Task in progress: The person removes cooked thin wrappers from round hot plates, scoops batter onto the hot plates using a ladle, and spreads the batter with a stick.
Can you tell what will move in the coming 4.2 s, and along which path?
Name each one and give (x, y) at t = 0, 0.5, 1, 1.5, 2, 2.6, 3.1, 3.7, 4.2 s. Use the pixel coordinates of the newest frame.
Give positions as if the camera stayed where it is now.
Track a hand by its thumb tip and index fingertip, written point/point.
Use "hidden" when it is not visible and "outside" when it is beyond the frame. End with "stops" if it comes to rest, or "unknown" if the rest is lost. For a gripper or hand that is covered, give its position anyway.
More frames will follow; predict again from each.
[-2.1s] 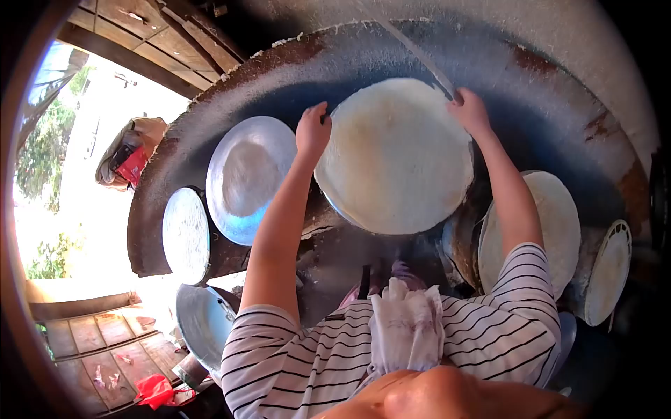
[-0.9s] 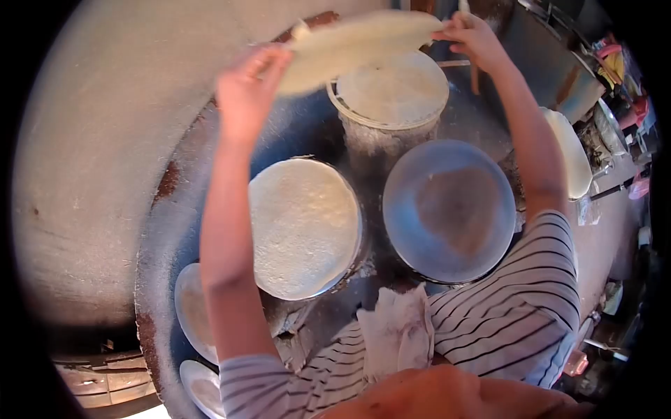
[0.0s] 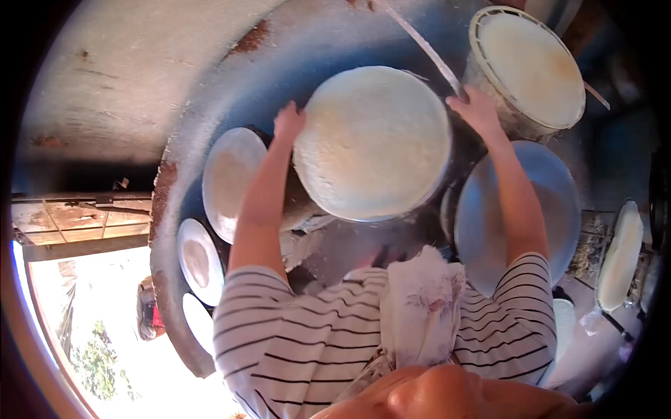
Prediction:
long flat spreading stick: (428, 50) (351, 56) hidden (589, 102) (534, 116) (237, 343) (231, 337) (249, 373) (265, 370)
metal ladle: hidden hidden hidden hidden hidden (249, 350) (267, 378) (269, 390) (271, 373)
thin round cooked wrapper: (372, 142) (363, 137) (507, 15) (532, 67) (532, 61) stops
left hand: (298, 111)/(292, 104) (296, 96)/(291, 85) outside (501, 71)/(507, 70) (404, 224)/(402, 206) (246, 353)/(249, 353) (266, 375)/(267, 376) (269, 390)/(268, 387) (272, 374)/(270, 371)
right hand: (452, 101)/(465, 101) (401, 107)/(410, 97) (613, 56)/(617, 60) (573, 111)/(570, 111) (517, 150)/(509, 142) (259, 341)/(249, 340) (230, 337)/(232, 335) (252, 372)/(252, 368) (268, 372)/(271, 367)

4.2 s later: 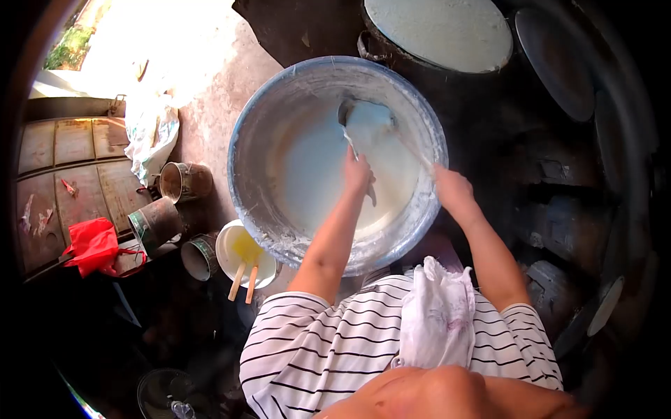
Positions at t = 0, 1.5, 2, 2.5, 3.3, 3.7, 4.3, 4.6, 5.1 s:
long flat spreading stick: (421, 159) (496, 290) (539, 351) (548, 360) (562, 353) (571, 351) (573, 351) (582, 340) (577, 343)
metal ladle: (354, 150) (498, 271) (584, 384) (568, 364) (588, 336) (594, 327) (602, 312) (604, 321) (597, 338)
left hand: (363, 156)/(353, 145) (497, 263)/(478, 281) (585, 382)/(582, 379) (566, 366)/(568, 362) (590, 325)/(588, 333) (594, 316)/(594, 324) (600, 305)/(602, 309) (602, 323)/(604, 319) (597, 338)/(598, 336)
right hand: (440, 176)/(437, 171) (483, 324)/(480, 309) (515, 360)/(525, 361) (546, 355)/(546, 357) (560, 343)/(561, 345) (566, 344)/(567, 347) (563, 350)/(565, 351) (570, 345)/(574, 343) (564, 351)/(568, 347)

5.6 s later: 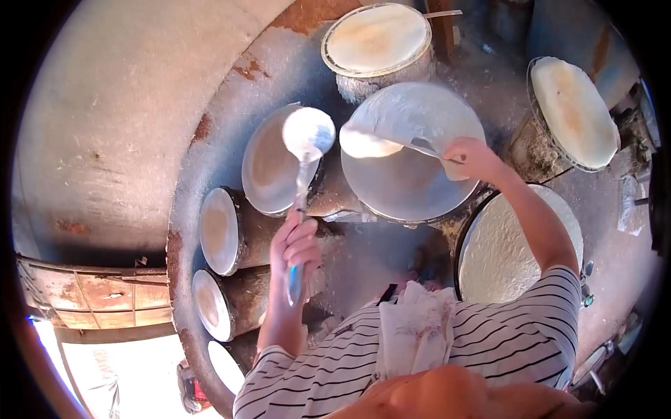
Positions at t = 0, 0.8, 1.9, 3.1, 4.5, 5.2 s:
long flat spreading stick: (419, 148) (446, 159) (343, 211) (436, 223) (401, 219) (379, 261)
metal ladle: (302, 189) (318, 204) (222, 229) (340, 192) (362, 185) (261, 230)
left hand: (295, 207)/(297, 217) (316, 211)/(316, 200) (223, 228)/(217, 242) (336, 209)/(348, 183) (365, 177)/(353, 188) (256, 221)/(250, 230)
right hand: (458, 165)/(448, 158) (474, 186)/(469, 176) (337, 218)/(344, 211) (438, 277)/(438, 265) (399, 246)/(405, 234) (380, 276)/(382, 266)

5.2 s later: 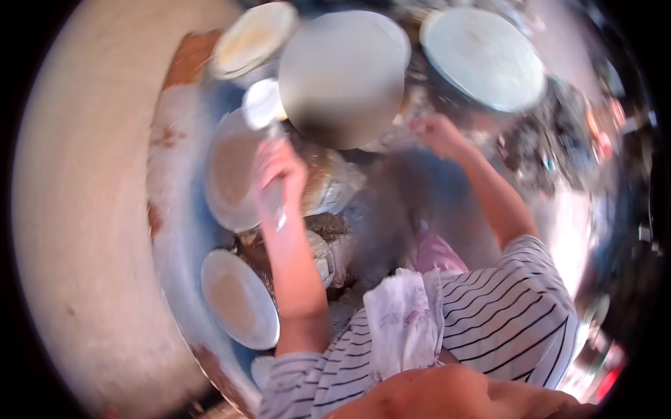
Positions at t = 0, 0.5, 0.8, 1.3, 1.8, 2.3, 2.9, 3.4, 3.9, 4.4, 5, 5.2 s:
long flat spreading stick: (404, 128) (483, 143) (499, 169) (292, 137) (261, 131) (234, 139) (231, 140) (226, 143) (222, 151) (229, 165) (225, 172) (232, 150)
metal ladle: (273, 147) (231, 173) (212, 178) (229, 149) (217, 154) (206, 173) (203, 204) (200, 222) (229, 206) (259, 207) (253, 212) (233, 230)
left hand: (260, 140)/(260, 157) (221, 171)/(219, 191) (202, 171)/(201, 187) (225, 146)/(229, 159) (220, 154)/(217, 147) (214, 179)/(206, 169) (214, 213)/(204, 205) (198, 228)/(193, 217) (239, 198)/(228, 207) (287, 208)/(271, 212) (268, 208)/(256, 216) (243, 230)/(239, 235)
right hand: (417, 137)/(410, 131) (508, 151)/(509, 150) (499, 168)/(499, 167) (310, 159)/(303, 145) (288, 161)/(279, 150) (266, 151)/(256, 145) (262, 144)/(252, 144) (250, 129)/(243, 133) (242, 123)/(237, 128) (251, 134)/(246, 142) (241, 135)/(236, 142) (258, 119)/(249, 131)

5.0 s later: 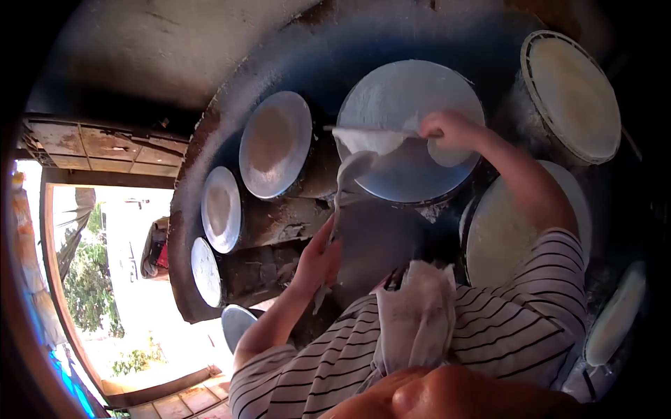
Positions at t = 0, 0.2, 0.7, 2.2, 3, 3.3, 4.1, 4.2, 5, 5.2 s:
long flat spreading stick: (386, 132) (414, 136) (426, 192) (440, 208) (456, 210) (407, 196) (304, 167) (302, 170) (273, 136) (276, 138)
metal ladle: (335, 215) (309, 203) (312, 205) (294, 225) (376, 169) (389, 195) (258, 161) (264, 159) (243, 133) (234, 143)
left hand: (339, 240)/(334, 214) (310, 224)/(309, 205) (304, 203)/(297, 219) (292, 232)/(302, 211) (380, 155)/(364, 169) (391, 188)/(380, 200) (258, 157)/(254, 167) (264, 158)/(265, 157) (246, 144)/(246, 130) (237, 153)/(236, 138)
right hand: (437, 140)/(426, 136) (458, 164)/(443, 154) (479, 236)/(471, 225) (442, 248)/(445, 233) (453, 240)/(457, 228) (413, 231)/(418, 217) (310, 196)/(313, 184) (303, 193)/(307, 180) (286, 168)/(283, 159) (286, 177)/(283, 165)

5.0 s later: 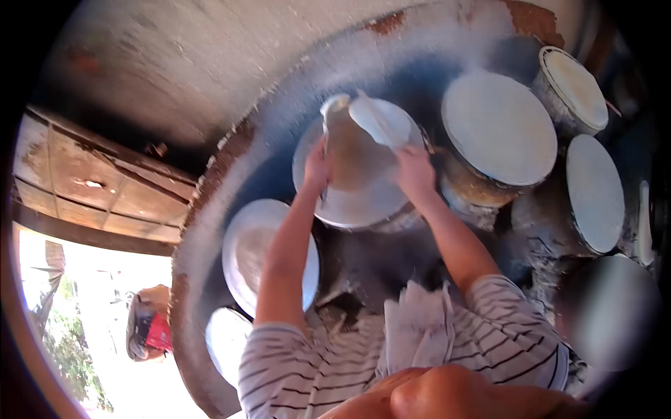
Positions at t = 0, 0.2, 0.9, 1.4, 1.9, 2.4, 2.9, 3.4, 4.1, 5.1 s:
long flat spreading stick: (389, 133) (390, 138) (368, 131) (363, 113) (345, 117) (351, 161) (382, 144) (415, 184) (384, 243) (434, 177)
metal ladle: (325, 138) (313, 151) (297, 192) (316, 219) (356, 228) (374, 231) (355, 255) (337, 237) (275, 343) (348, 237)
left hand: (332, 152)/(327, 136) (321, 163)/(312, 146) (316, 206)/(299, 190) (347, 236)/(321, 225) (380, 241)/(356, 230) (397, 251)/(373, 236) (379, 269)/(355, 258) (359, 248)/(329, 239) (300, 362)/(268, 342) (369, 260)/(340, 236)
right hand: (410, 172)/(405, 162) (407, 185)/(401, 171) (400, 157)/(390, 148) (394, 117)/(383, 115) (379, 122)/(370, 122) (395, 139)/(383, 142) (421, 130)/(406, 134) (465, 172)/(455, 172) (387, 261)/(387, 250) (462, 209)/(454, 200)

